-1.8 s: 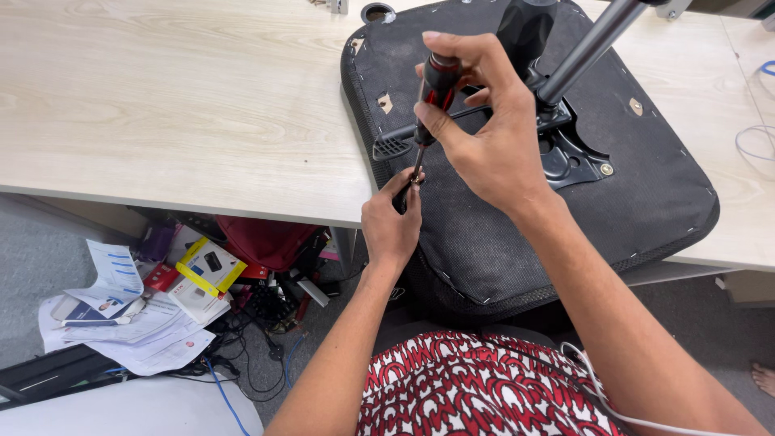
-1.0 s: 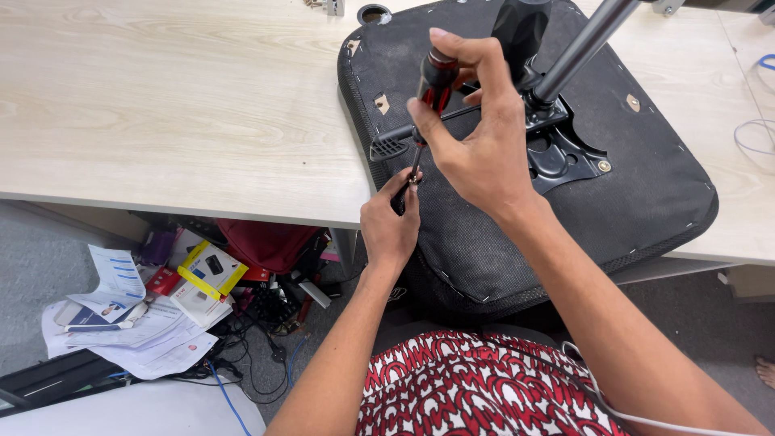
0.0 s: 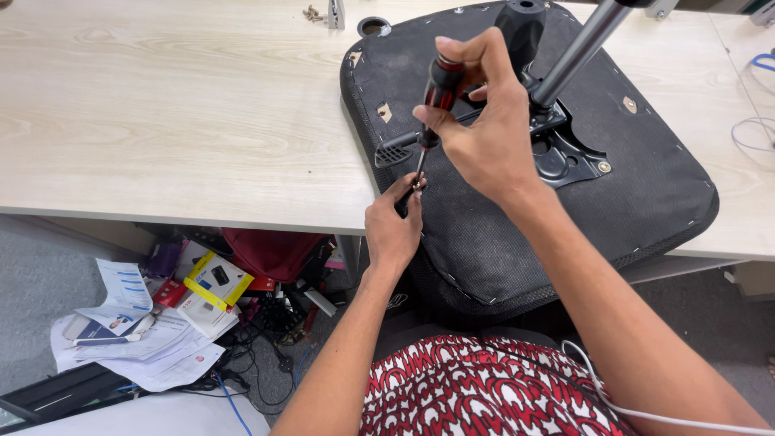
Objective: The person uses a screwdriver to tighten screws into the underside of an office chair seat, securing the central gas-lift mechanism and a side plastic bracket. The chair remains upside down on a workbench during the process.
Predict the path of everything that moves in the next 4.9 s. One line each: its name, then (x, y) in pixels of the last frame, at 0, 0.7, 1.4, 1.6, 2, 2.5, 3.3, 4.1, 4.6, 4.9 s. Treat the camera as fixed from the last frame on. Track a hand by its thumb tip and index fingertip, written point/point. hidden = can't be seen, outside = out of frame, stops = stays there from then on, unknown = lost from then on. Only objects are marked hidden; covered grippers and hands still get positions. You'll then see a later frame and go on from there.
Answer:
red and black screwdriver: (438, 107) (439, 101) (438, 107) (429, 100) (433, 100) (433, 105) (423, 100) (443, 99) (426, 105) (421, 104)
right hand: (418, 113)/(447, 56) (420, 114)/(451, 56) (402, 109)/(447, 58) (411, 116)/(440, 50) (407, 106)/(443, 50) (401, 105)/(441, 55) (412, 113)/(432, 53) (419, 101)/(454, 47) (398, 111)/(428, 56) (402, 116)/(424, 55)

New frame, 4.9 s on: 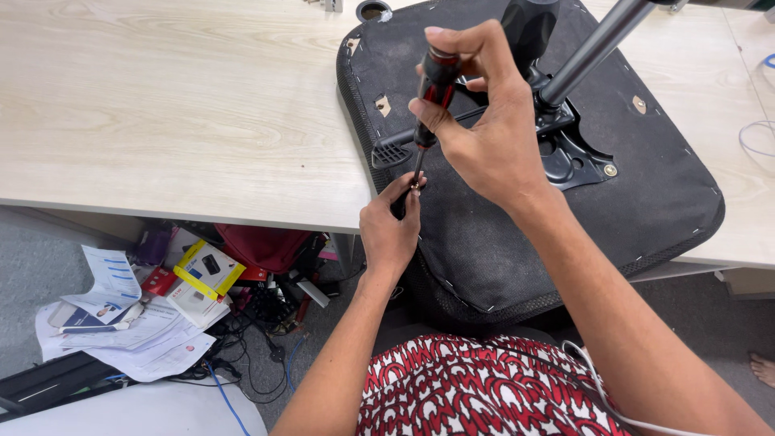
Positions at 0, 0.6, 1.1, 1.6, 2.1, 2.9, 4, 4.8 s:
red and black screwdriver: (434, 99) (438, 103) (442, 101) (423, 109) (434, 100) (424, 113) (445, 98) (455, 98)
right hand: (413, 111)/(440, 46) (407, 110)/(444, 52) (415, 106)/(452, 56) (413, 132)/(426, 59) (417, 117)/(443, 51) (400, 121)/(433, 75) (432, 116)/(458, 48) (423, 96)/(465, 42)

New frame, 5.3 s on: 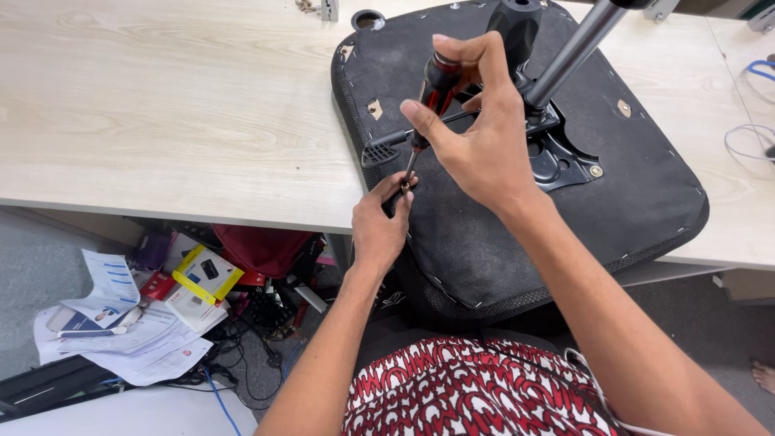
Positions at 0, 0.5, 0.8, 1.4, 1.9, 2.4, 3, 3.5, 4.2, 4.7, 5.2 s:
red and black screwdriver: (432, 103) (411, 106) (434, 102) (430, 101) (426, 105) (432, 104) (441, 101) (425, 103) stops
right hand: (407, 110)/(442, 54) (398, 124)/(415, 56) (405, 93)/(441, 51) (418, 115)/(449, 56) (408, 118)/(440, 59) (411, 118)/(445, 57) (421, 110)/(458, 54) (413, 114)/(432, 56) (407, 103)/(429, 44) (399, 103)/(425, 57) (397, 102)/(431, 54)

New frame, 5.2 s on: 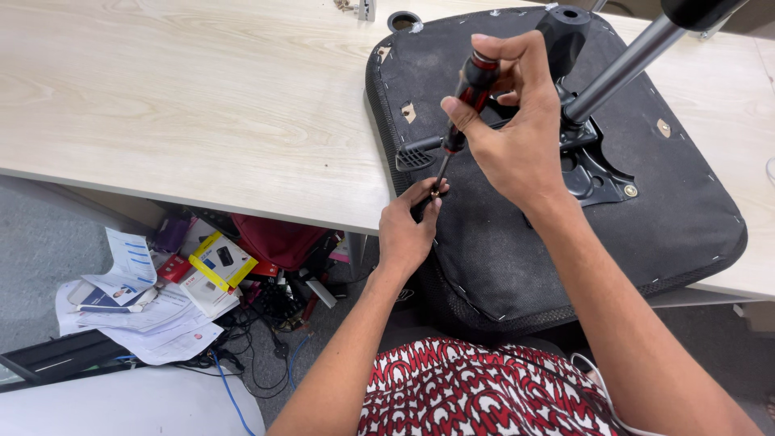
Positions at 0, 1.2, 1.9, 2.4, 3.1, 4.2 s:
right hand: (440, 105)/(481, 59) (455, 123)/(487, 60) (448, 118)/(481, 69) (437, 113)/(478, 67) (441, 113)/(467, 54) (452, 102)/(495, 47)

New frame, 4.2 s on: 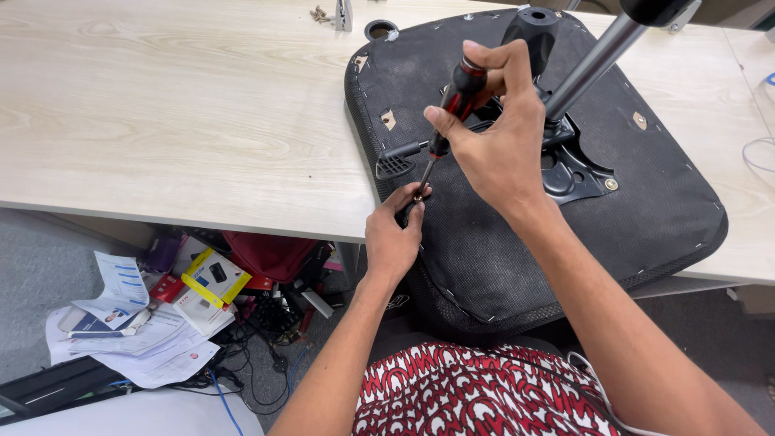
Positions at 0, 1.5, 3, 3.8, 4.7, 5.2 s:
red and black screwdriver: (454, 109) (442, 108) (453, 114) (449, 108) (437, 122) (456, 116)
right hand: (425, 111)/(462, 55) (427, 119)/(455, 63) (416, 120)/(462, 65) (426, 116)/(464, 58) (419, 133)/(444, 81) (440, 116)/(478, 75)

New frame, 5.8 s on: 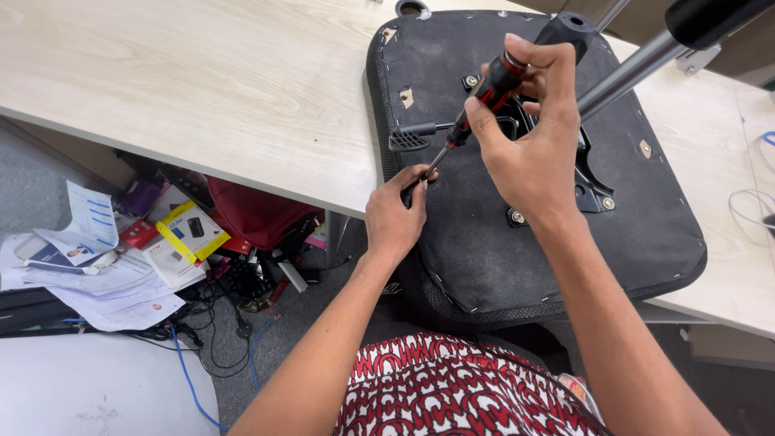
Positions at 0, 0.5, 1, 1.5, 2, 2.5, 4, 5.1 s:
red and black screwdriver: (483, 102) (473, 98) (474, 99) (475, 100) (460, 120) (469, 106) (463, 101) (473, 103)
right hand: (470, 103)/(511, 58) (451, 105)/(492, 52) (446, 102)/(489, 57) (455, 111)/(497, 63) (442, 134)/(474, 81) (446, 114)/(493, 66) (431, 100)/(479, 60) (453, 108)/(494, 64)

